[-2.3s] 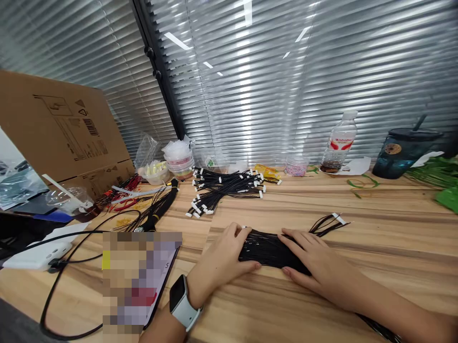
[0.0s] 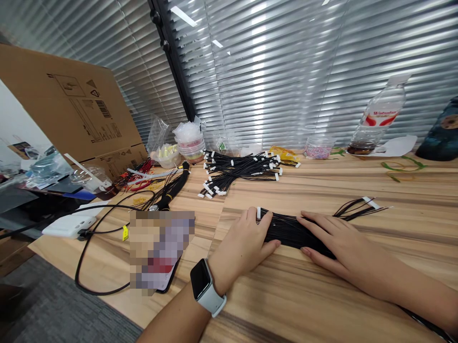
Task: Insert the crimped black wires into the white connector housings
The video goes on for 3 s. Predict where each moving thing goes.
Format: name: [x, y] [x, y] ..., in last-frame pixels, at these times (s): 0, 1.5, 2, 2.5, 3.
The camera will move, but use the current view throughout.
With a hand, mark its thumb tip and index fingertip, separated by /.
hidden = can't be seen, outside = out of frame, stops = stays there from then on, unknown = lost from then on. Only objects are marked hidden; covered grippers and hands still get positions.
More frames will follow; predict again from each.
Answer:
left hand: [280, 241]/[274, 216] [281, 242]/[275, 216] [281, 241]/[255, 217] [233, 227]/[226, 221] unknown
right hand: [305, 247]/[295, 219] [305, 248]/[297, 220] [304, 248]/[297, 219] [308, 242]/[296, 218] [319, 223]/[303, 206]

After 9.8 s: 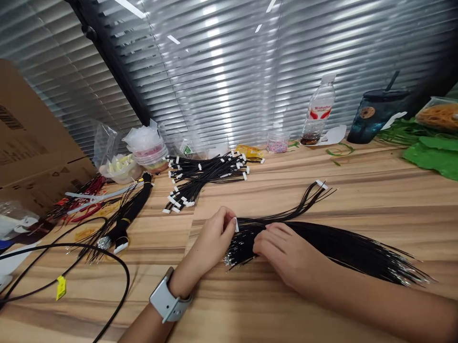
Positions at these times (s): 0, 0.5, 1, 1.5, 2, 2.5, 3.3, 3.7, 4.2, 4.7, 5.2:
black wire harness with white connectors: [285, 216] [303, 208] [306, 210] [291, 217] [317, 194] [355, 178] [319, 206] [286, 204] [283, 206] [289, 208] [292, 213]
bundle of crimped black wires: [326, 244] [326, 244] [326, 244] [326, 244] [333, 256] [340, 268] [324, 247] stops
left hand: [234, 218]/[237, 222] [249, 223]/[247, 217] [251, 225]/[250, 217] [244, 208]/[242, 196] unknown
right hand: [264, 250]/[257, 258] [267, 227]/[268, 234] [268, 229]/[270, 236] [269, 221]/[265, 220] [279, 188]/[276, 195] [321, 186]/[309, 193] [252, 221]/[248, 219] [253, 260]/[250, 264] [255, 231]/[254, 236] [254, 232]/[253, 238] [252, 239]/[253, 243]

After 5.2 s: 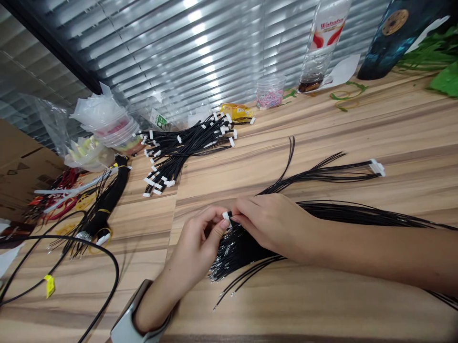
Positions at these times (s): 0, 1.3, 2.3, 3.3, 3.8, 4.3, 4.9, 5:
black wire harness with white connectors: [282, 184] [277, 180] [279, 184] [286, 184] [272, 189] [274, 186] stops
single crimped black wire: hidden hidden hidden hidden hidden [237, 220] [245, 215] [245, 216]
left hand: [231, 220]/[236, 219] [221, 212]/[226, 215] [226, 216]/[228, 220] [231, 221]/[234, 230] [221, 217]/[221, 224] [222, 221]/[219, 220] stops
right hand: [238, 215]/[241, 219] [243, 213]/[224, 211] [238, 222]/[217, 209] [241, 221]/[215, 222] [262, 241]/[254, 252] [248, 220]/[248, 229] [257, 216]/[258, 227] [257, 216]/[259, 228]

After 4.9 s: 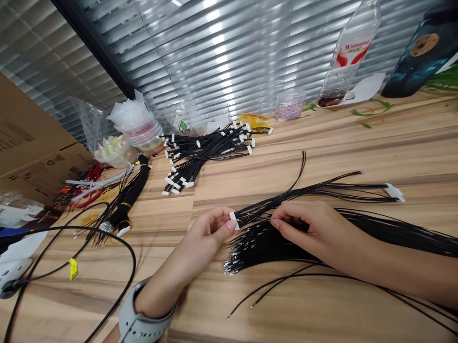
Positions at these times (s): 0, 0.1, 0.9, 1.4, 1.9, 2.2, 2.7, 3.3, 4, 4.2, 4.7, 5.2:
black wire harness with white connectors: [297, 192] [298, 193] [301, 193] [300, 195] [303, 194] [303, 194] [302, 194] [305, 196] [314, 198] stops
single crimped black wire: [265, 220] [266, 220] [267, 227] [268, 228] [269, 228] [268, 228] [269, 229] [266, 229] [263, 231] [264, 231] [265, 222] [259, 229]
left hand: [243, 218]/[239, 220] [243, 220]/[240, 220] [244, 221]/[242, 218] [244, 224]/[241, 218] [244, 223]/[242, 221] [246, 223]/[242, 222] [244, 223]/[243, 219] [243, 225]/[243, 226] [250, 230]/[249, 226] [250, 230]/[249, 229] [254, 232]/[251, 232] [252, 228]/[253, 232]
right hand: [278, 222]/[278, 233] [278, 222]/[279, 234] [281, 229]/[284, 241] [281, 229]/[282, 241] [285, 232]/[286, 244] [283, 232]/[284, 243] [284, 233]/[285, 245] [281, 233]/[282, 243] [279, 235]/[278, 241] [278, 235]/[279, 243] [276, 224]/[275, 233] [269, 225]/[270, 235]

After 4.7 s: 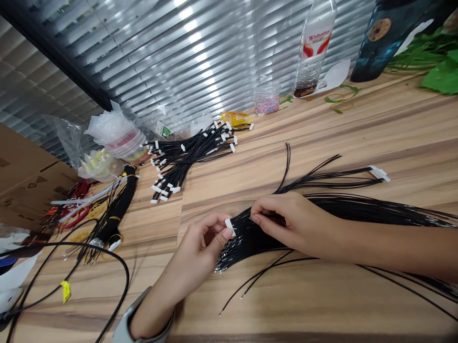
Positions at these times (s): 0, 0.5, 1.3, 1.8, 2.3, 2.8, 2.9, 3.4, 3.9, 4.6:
black wire harness with white connectors: [291, 187] [288, 186] [286, 186] [286, 188] [284, 184] [285, 185] [287, 186] [285, 184] [281, 184] [280, 186]
single crimped black wire: [247, 219] [243, 226] [246, 230] [246, 231] [242, 222] hidden hidden hidden hidden hidden
left hand: [236, 230]/[236, 230] [236, 226]/[238, 230] [241, 228]/[243, 232] [241, 232]/[247, 237] [238, 221]/[236, 224] [241, 226]/[240, 225] [240, 225]/[239, 224] [232, 221]/[230, 221] [229, 220]/[228, 221] [228, 222]/[229, 222]
right hand: [257, 219]/[257, 228] [251, 221]/[254, 231] [252, 233]/[255, 234] [252, 229]/[254, 237] [254, 224]/[246, 224] [251, 231]/[246, 234] [259, 230]/[239, 225] [267, 255]/[263, 259] [263, 233]/[259, 239] [259, 230]/[252, 238]

